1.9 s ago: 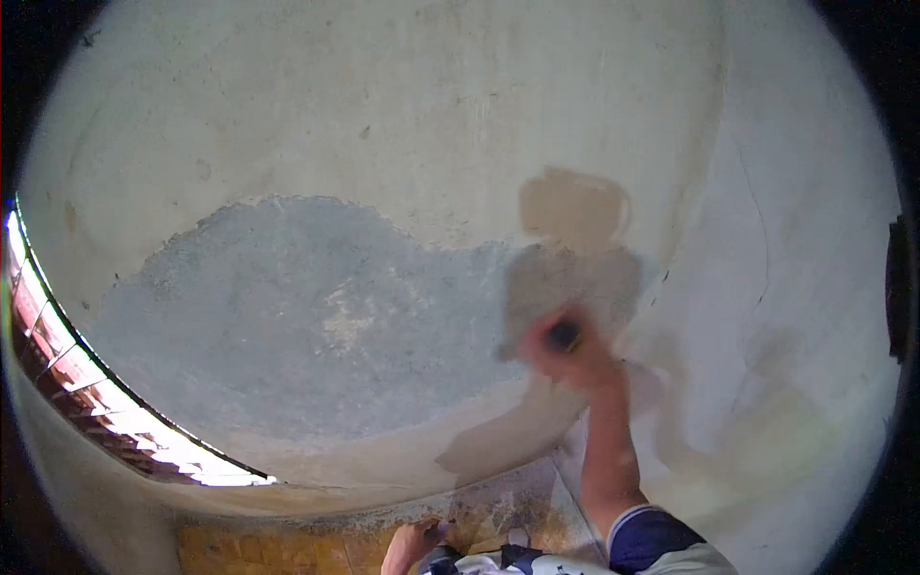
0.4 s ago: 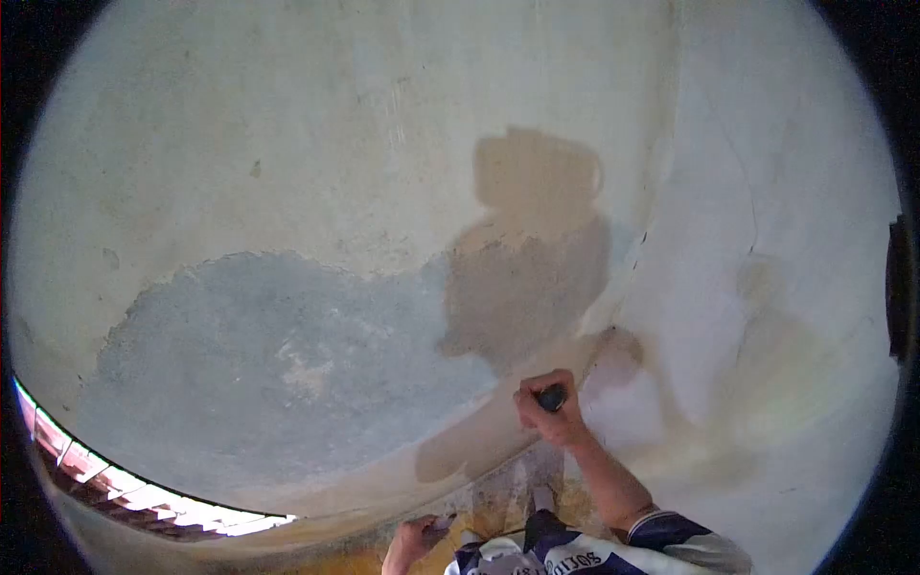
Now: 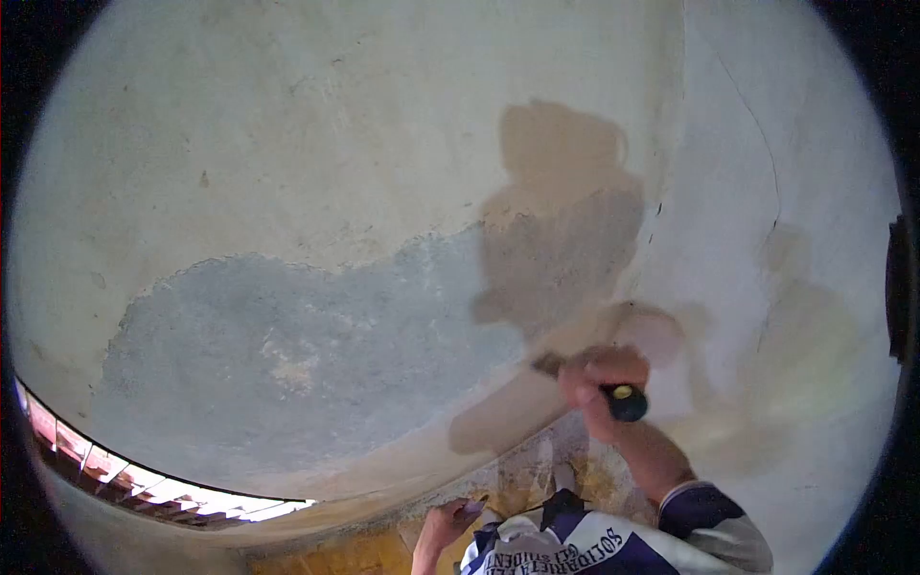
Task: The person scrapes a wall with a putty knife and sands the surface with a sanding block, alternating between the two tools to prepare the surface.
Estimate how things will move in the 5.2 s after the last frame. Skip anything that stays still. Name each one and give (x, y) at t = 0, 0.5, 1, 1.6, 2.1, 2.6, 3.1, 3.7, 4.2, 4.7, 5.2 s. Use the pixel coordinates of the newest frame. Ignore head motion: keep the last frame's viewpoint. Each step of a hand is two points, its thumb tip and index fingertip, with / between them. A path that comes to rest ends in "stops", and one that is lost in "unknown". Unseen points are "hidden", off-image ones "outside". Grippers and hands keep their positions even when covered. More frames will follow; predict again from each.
putty knife with black and yellow handle: (592, 385) (580, 307) (567, 388) (518, 381) (580, 280) (556, 220) (556, 196) (522, 337) (496, 391) (518, 398) (552, 335)
folded grey sandpaper: (469, 507) (470, 511) (474, 510) (467, 507) (463, 508) (460, 509) (464, 506) (471, 509) (466, 507) (486, 498) (497, 484)
left hand: (480, 513)/(473, 505) (479, 513)/(473, 506) (481, 516)/(474, 508) (464, 509)/(461, 502) (470, 513)/(462, 506) (466, 516)/(460, 507) (470, 512)/(466, 505) (475, 517)/(471, 512) (476, 517)/(468, 500) (488, 505)/(487, 501) (504, 490)/(495, 484)
right hand: (593, 395)/(589, 377) (521, 285)/(562, 315) (542, 380)/(555, 391) (476, 384)/(501, 389) (602, 273)/(601, 310) (613, 152)/(583, 221) (719, 129)/(687, 223) (490, 358)/(497, 344) (521, 505)/(500, 462) (550, 475)/(540, 442) (561, 434)/(578, 401)

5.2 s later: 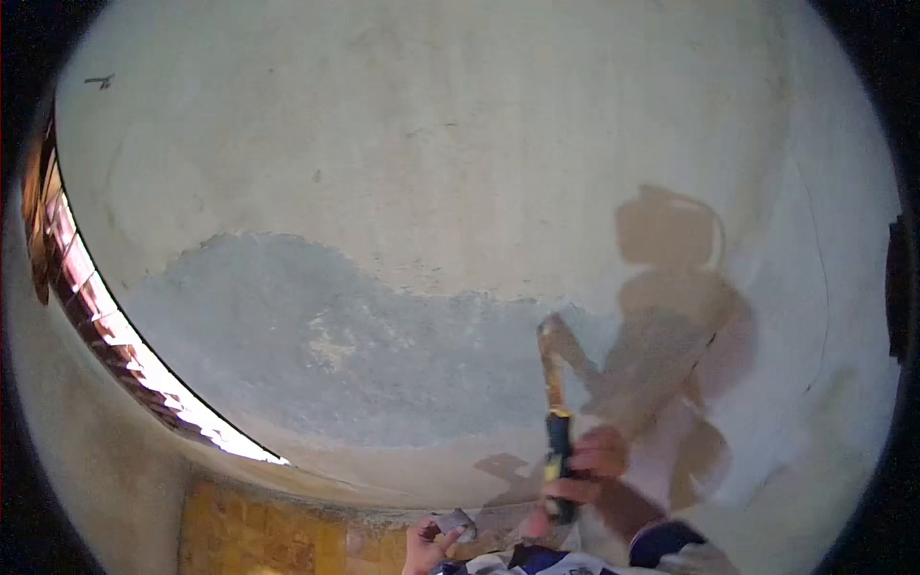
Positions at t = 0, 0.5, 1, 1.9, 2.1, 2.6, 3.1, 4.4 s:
putty knife with black and yellow handle: (558, 417) (531, 434) (510, 411) (507, 387) (503, 419) (479, 451) (503, 394) (520, 387)
folded grey sandpaper: (454, 525) (432, 507) (348, 477) (338, 476) (334, 479) (317, 486) (304, 493) (344, 494)
left hand: (457, 532)/(453, 523) (429, 515)/(427, 505) (347, 486)/(334, 468) (337, 485)/(331, 465) (334, 488)/(333, 470) (302, 487)/(326, 481) (296, 491)/(312, 481) (365, 515)/(360, 499)
right hand: (525, 503)/(552, 482) (532, 462)/(555, 431) (511, 435)/(529, 399) (503, 409)/(532, 377) (496, 429)/(521, 399) (461, 481)/(488, 454) (496, 423)/(490, 432) (513, 406)/(499, 417)

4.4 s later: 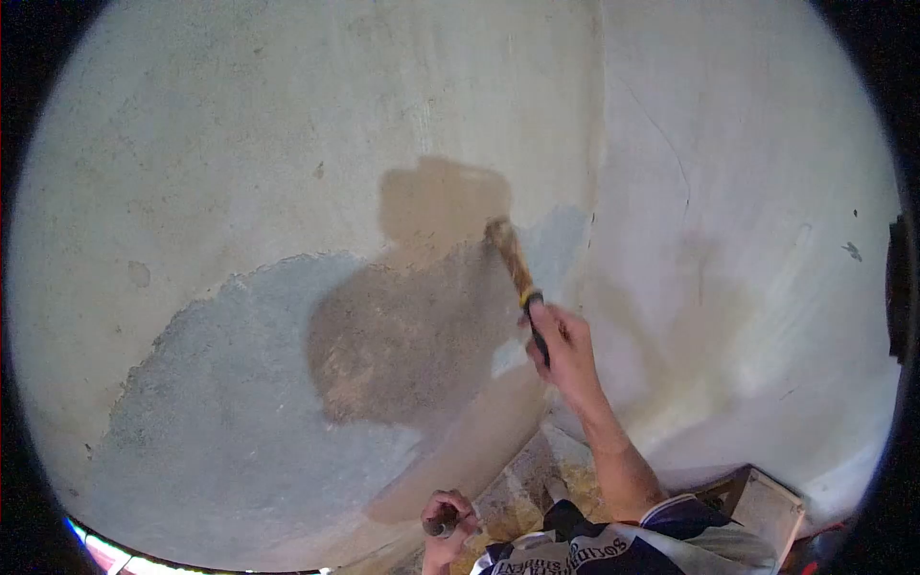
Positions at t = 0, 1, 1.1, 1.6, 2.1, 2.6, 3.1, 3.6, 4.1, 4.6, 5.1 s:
putty knife with black and yellow handle: (529, 295) (543, 298) (530, 302) (526, 312) (527, 292) (527, 306) (541, 288) (533, 285) (537, 300) (591, 394) (630, 448)
folded grey sandpaper: (443, 520) (532, 330) (526, 330) (522, 336) (520, 316) (521, 329) (535, 307) (532, 310) (536, 323) (591, 415) (639, 472)
left hand: (477, 517)/(459, 511) (544, 305)/(554, 302) (538, 306)/(548, 302) (530, 308)/(542, 310) (529, 293)/(539, 305) (535, 302)/(543, 322) (556, 290)/(551, 306) (551, 285)/(546, 298) (548, 294)/(540, 310) (606, 390)/(595, 388) (656, 453)/(646, 451)
right hand: (538, 307)/(526, 330) (563, 317)/(550, 305) (554, 317)/(540, 311) (545, 326)/(536, 326) (546, 300)/(532, 310) (549, 316)/(531, 321) (565, 301)/(547, 312) (561, 299)/(539, 306) (556, 301)/(534, 301) (618, 397)/(593, 389) (647, 462)/(633, 472)

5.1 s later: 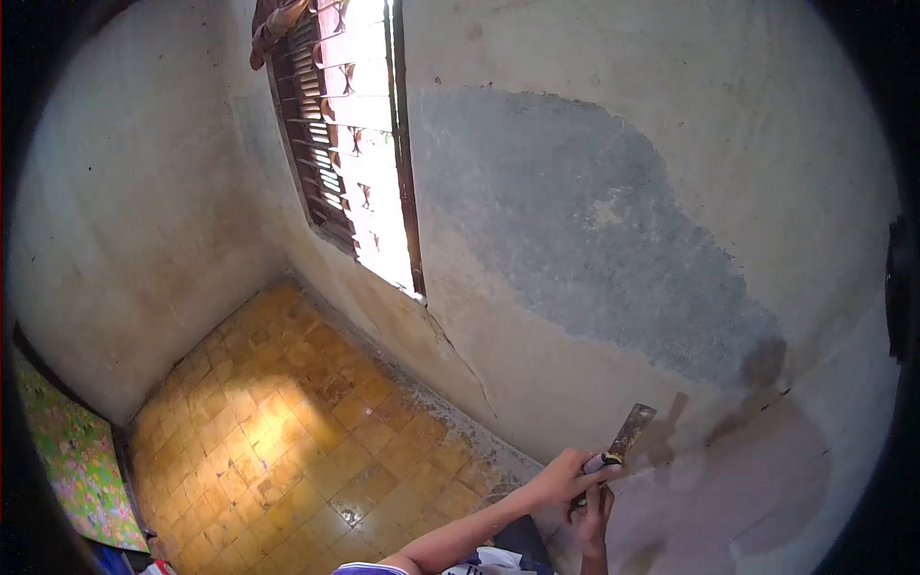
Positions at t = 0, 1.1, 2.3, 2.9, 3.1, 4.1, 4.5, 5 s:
putty knife with black and yellow handle: (612, 456) (712, 376) (729, 354) (733, 361) (725, 367) (731, 374) (707, 392) (630, 411)
folded grey sandpaper: (592, 464) (695, 385) (715, 355) (718, 365) (709, 371) (720, 375) (704, 387) (636, 401)
left hand: (614, 469)/(610, 472) (717, 387)/(705, 401) (731, 360)/(713, 373) (735, 364)/(721, 380) (727, 371)/(714, 386) (739, 376)/(722, 388) (718, 391)/(709, 393) (652, 407)/(644, 414)
right hand: (595, 485)/(581, 482) (711, 399)/(690, 387) (734, 374)/(712, 367) (741, 381)/(723, 375) (735, 382)/(713, 379) (736, 389)/(716, 384) (699, 411)/(684, 408) (606, 433)/(599, 433)

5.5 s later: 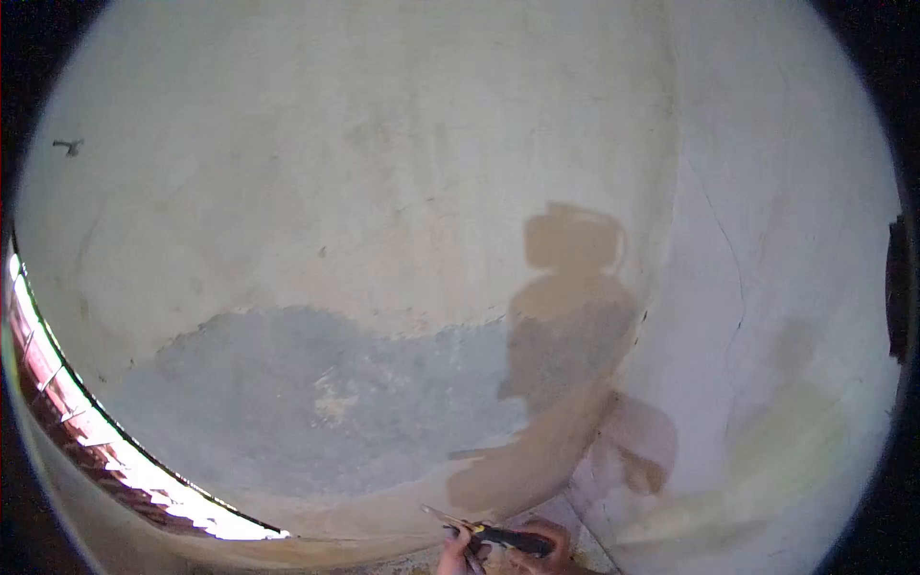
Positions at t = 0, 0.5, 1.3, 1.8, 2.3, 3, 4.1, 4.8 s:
putty knife with black and yellow handle: (482, 530) outside (211, 393) (212, 434) (218, 418) (359, 488) (434, 476) (450, 416)
folded grey sandpaper: (469, 555) (496, 565) outside outside outside outside outside outside
left hand: (462, 527)/(482, 523) (506, 568)/(507, 570) outside outside outside outside outside (437, 572)/outside
right hand: (513, 551)/(512, 530) outside (247, 494)/(250, 466) (265, 541)/(266, 512) (259, 512)/(259, 482) (374, 541)/(370, 515) (459, 539)/(449, 515) (469, 515)/(465, 479)

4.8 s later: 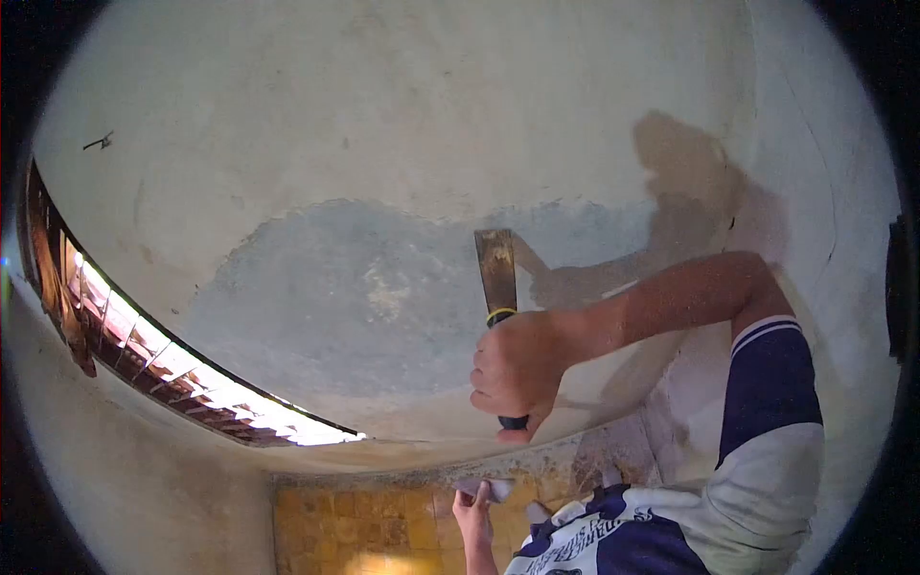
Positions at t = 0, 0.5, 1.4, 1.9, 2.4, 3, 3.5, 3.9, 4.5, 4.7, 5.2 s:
putty knife with black and yellow handle: (502, 316) (623, 425) (657, 437) (487, 333) (468, 263) (406, 249) (399, 298) (392, 321) (381, 384) (415, 324) (571, 459)
folded grey sandpaper: (484, 489) (320, 314) (590, 453) (532, 492) (485, 494) (460, 502) (449, 510) (440, 515) (451, 514) (445, 509) (463, 491)
left hand: (486, 484)/(477, 486) (341, 337)/(320, 322) (591, 460)/(589, 451) (532, 493)/(530, 488) (483, 496)/(484, 492) (457, 504)/(460, 498) (444, 512)/(445, 506) (438, 518)/(441, 512) (446, 510)/(451, 511) (440, 506)/(444, 505) (455, 485)/(460, 477)
right hand: (508, 432)/(510, 391) (608, 449)/(613, 440) (647, 452)/(649, 447) (528, 501)/(517, 477) (454, 390)/(454, 358) (409, 440)/(412, 403) (392, 439)/(394, 397) (375, 438)/(384, 410) (363, 472)/(383, 433) (380, 422)/(404, 377) (551, 462)/(565, 463)

